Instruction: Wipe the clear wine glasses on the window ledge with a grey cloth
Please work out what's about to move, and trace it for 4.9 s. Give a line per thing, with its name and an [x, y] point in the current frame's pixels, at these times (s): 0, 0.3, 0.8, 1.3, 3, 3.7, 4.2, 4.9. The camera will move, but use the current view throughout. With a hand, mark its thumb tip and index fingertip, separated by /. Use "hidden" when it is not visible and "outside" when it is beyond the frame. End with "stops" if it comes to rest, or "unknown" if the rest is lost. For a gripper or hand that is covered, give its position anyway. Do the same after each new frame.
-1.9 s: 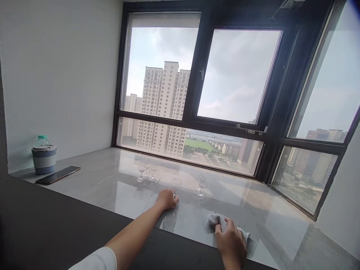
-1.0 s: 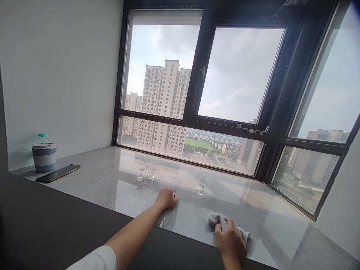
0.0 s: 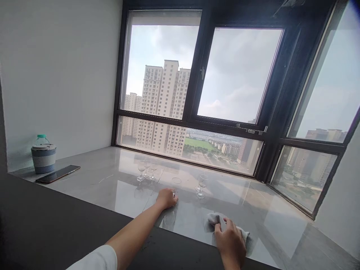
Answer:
grey cloth: [224, 224] [224, 224] [225, 224] [225, 223] [181, 192] [192, 191] [198, 189] [206, 186]
clear wine glass: [174, 192] [175, 192] [175, 192] [175, 192] hidden hidden hidden [184, 202]
right hand: [221, 223]/[223, 219] [221, 223]/[224, 219] [222, 224]/[224, 219] [222, 224]/[224, 219] [186, 194]/[185, 182] [176, 188]/[191, 176] [183, 186]/[188, 178] [214, 186]/[215, 181]

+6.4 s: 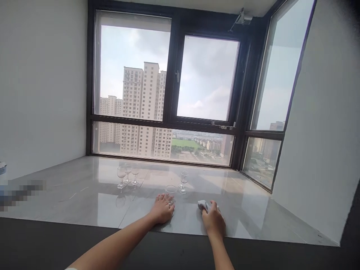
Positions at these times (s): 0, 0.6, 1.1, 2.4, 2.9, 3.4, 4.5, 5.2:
clear wine glass: [170, 199] [184, 193] stops
clear wine glass: [121, 177] [121, 177] [121, 177] hidden [133, 182] [174, 200] stops
left hand: [174, 207]/[175, 199] [186, 197]/[179, 191] [190, 197]/[177, 187] unknown

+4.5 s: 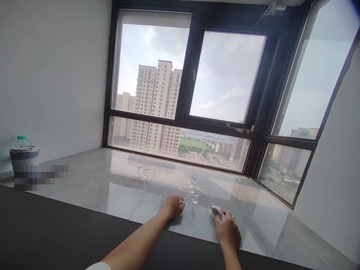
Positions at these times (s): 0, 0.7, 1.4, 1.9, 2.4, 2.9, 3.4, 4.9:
right hand: [219, 211]/[222, 214] [219, 211]/[221, 214] [220, 211]/[228, 210] [221, 210]/[232, 209] [220, 209]/[230, 209] [220, 210]/[229, 210] stops

